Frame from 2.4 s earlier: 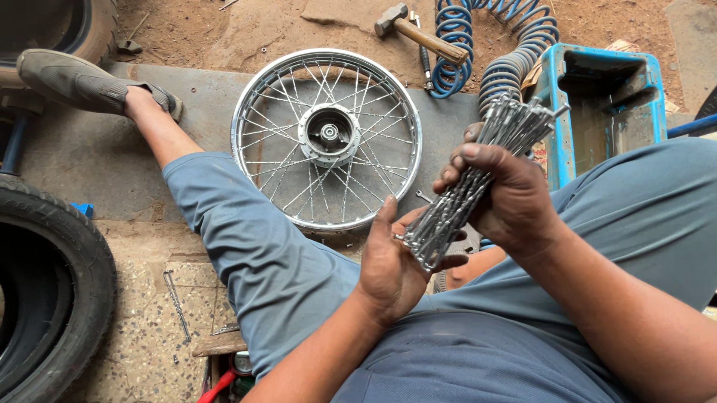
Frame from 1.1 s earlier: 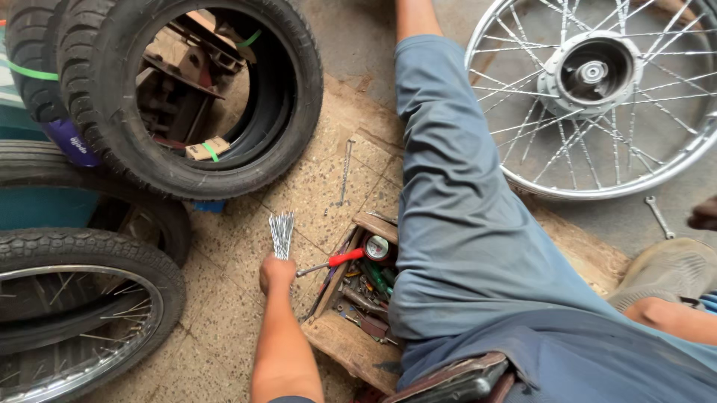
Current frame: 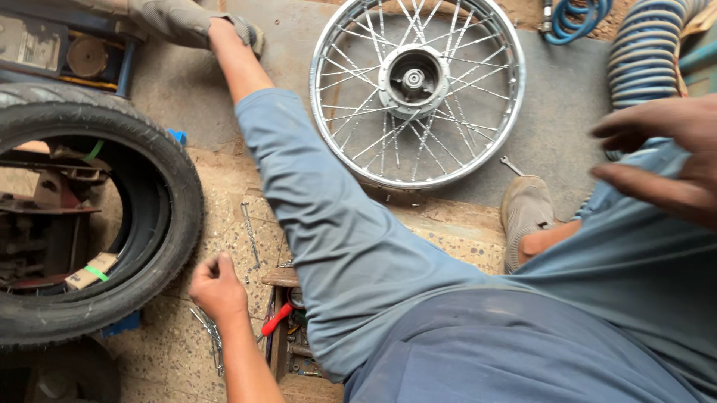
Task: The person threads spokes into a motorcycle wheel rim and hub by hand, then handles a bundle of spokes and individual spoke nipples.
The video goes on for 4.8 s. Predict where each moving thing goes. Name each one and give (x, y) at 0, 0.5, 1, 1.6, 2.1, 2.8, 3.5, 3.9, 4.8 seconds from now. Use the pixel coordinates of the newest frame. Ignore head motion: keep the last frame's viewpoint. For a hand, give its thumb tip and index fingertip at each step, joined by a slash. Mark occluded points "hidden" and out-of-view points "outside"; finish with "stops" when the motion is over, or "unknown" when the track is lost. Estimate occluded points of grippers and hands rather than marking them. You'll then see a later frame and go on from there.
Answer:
chrome spoked motorcycle wheel: (417, 90) (417, 90) (417, 90) (417, 90) (417, 90) (417, 90) (382, 20) (382, 29) (383, 29)
left hand: (226, 254)/(225, 258) (409, 115)/(404, 113) (408, 145)/(399, 142) (403, 144)/(404, 134) (405, 140)/(408, 140) (443, 118)/(443, 124) (432, 132)/(430, 139) (440, 133)/(437, 141) (439, 144)/(442, 144)
right hand: (586, 171)/(587, 131) (590, 161)/(588, 111) (596, 146)/(596, 102) (613, 154)/(614, 102) (606, 153)/(608, 105) (614, 152)/(608, 104) (469, 151)/(466, 150) (452, 159)/(448, 158) (450, 157)/(445, 159)

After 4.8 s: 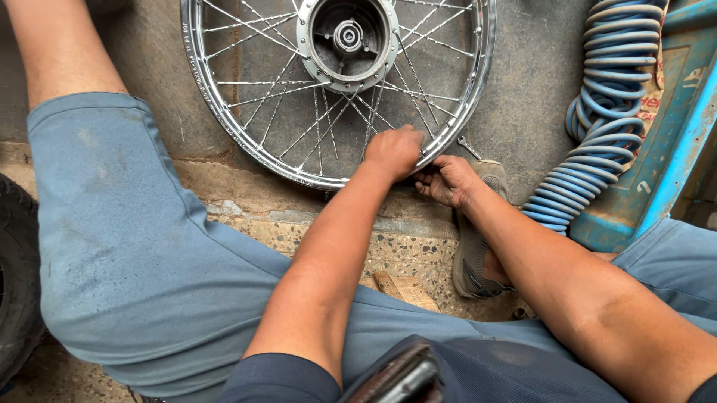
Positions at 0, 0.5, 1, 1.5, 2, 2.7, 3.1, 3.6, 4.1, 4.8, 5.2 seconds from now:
left hand: (414, 148)/(417, 145) (411, 154)/(415, 147) (410, 148)/(416, 144) (410, 151)/(414, 145) (400, 150)/(405, 148) (382, 131)/(388, 134) (380, 134)/(387, 136) (383, 130)/(390, 133) (386, 129)/(393, 131) (344, 129)/(328, 137) (338, 132)/(335, 133)
right hand: (425, 156)/(419, 160) (425, 157)/(417, 161) (424, 158)/(417, 161) (424, 157)/(417, 160) (420, 178)/(424, 186) (406, 154)/(412, 155) (405, 159)/(411, 155) (404, 160)/(409, 152) (409, 158)/(414, 155) (401, 162)/(411, 153) (406, 160)/(408, 155)

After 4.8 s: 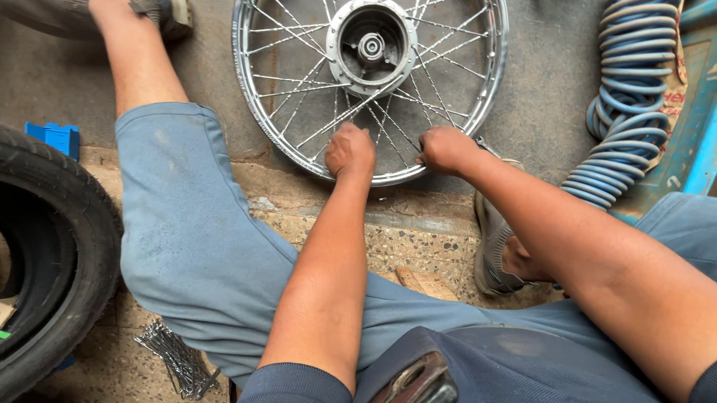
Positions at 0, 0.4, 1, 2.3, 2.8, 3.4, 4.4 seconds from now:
left hand: (367, 129)/(353, 137) (361, 132)/(359, 134) (378, 136)/(378, 143) (369, 149)/(359, 150) stops
right hand: (420, 161)/(430, 152) (425, 158)/(426, 154) (432, 159)/(434, 155) (437, 150)/(444, 149) (439, 149)/(442, 148) (438, 149)/(441, 147) (433, 153)/(440, 148)

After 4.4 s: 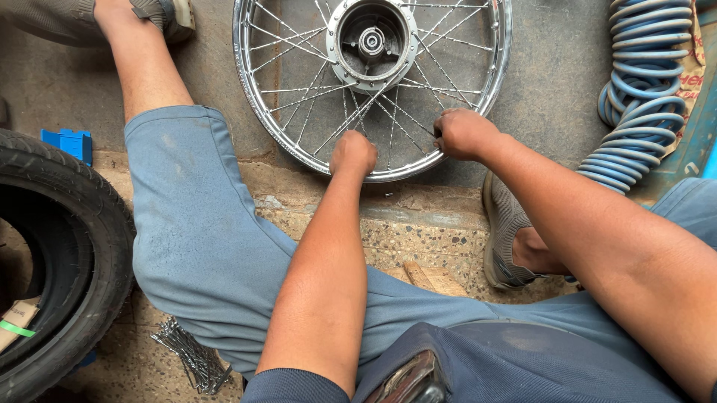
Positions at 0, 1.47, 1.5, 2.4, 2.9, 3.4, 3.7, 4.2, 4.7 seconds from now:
left hand: (370, 146)/(360, 148) (379, 154)/(371, 151) (379, 155)/(371, 150) (314, 127)/(299, 121) (317, 120)/(302, 112) (318, 120)/(304, 112) (327, 125)/(314, 116) (358, 111)/(351, 106) (368, 102)/(366, 94)
right hand: (436, 145)/(444, 139) (382, 150)/(378, 138) (377, 152)/(373, 140) (362, 146)/(362, 139) (361, 147)/(360, 145) (361, 146)/(365, 150) (361, 145)/(368, 151) (369, 144)/(370, 145) (403, 119)/(399, 116)

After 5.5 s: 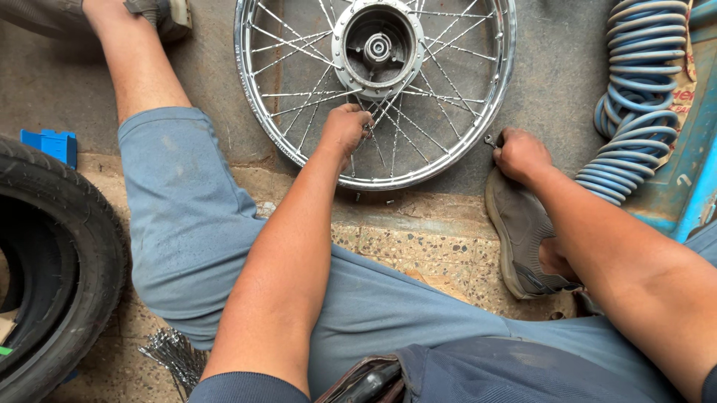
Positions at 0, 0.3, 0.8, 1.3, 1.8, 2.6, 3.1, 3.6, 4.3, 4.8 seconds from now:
small metal spoke wrench: (494, 144) (509, 129) (508, 134) (506, 140) (506, 140) (506, 140) (504, 138) (503, 136) (510, 131) (518, 145)
left hand: (369, 116)/(369, 112) (368, 117)/(370, 113) (366, 114)/(367, 109) (358, 114)/(358, 115) (381, 136)/(373, 134) (414, 145)/(406, 142) (411, 144)/(406, 139) (412, 145)/(406, 141) (410, 143)/(405, 137) (448, 136)/(436, 122)
right hand: (498, 152)/(505, 142) (507, 136)/(514, 128) (493, 104)/(497, 99) (417, 166)/(422, 161) (421, 161)/(426, 155) (424, 148)/(421, 143) (493, 105)/(491, 102) (505, 146)/(511, 132) (511, 138)/(523, 122) (540, 156)/(546, 147)

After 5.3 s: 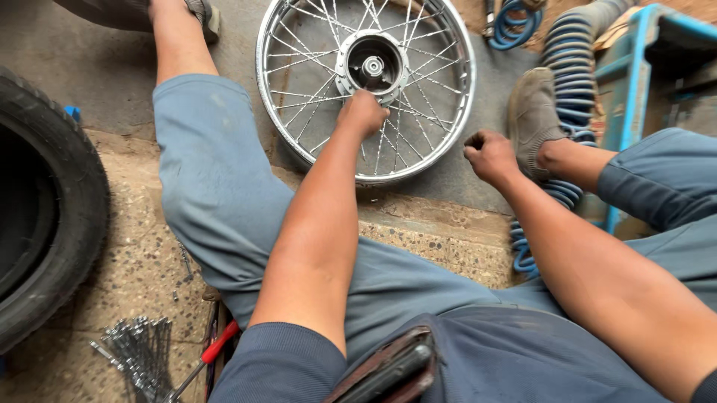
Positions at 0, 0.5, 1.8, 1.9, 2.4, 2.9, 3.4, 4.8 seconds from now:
left hand: (386, 110)/(371, 103) (376, 136)/(368, 136) (362, 123)/(366, 128) (360, 123)/(363, 129) (343, 131)/(348, 133) (342, 136)/(346, 135) (342, 136)/(346, 137) (366, 143)/(365, 143)
right hand: (466, 149)/(468, 145) (413, 126)/(411, 110) (365, 147)/(362, 147) (358, 145)/(358, 151) (352, 118)/(354, 130) (352, 129)/(353, 134) (351, 126)/(351, 132) (370, 135)/(370, 136)

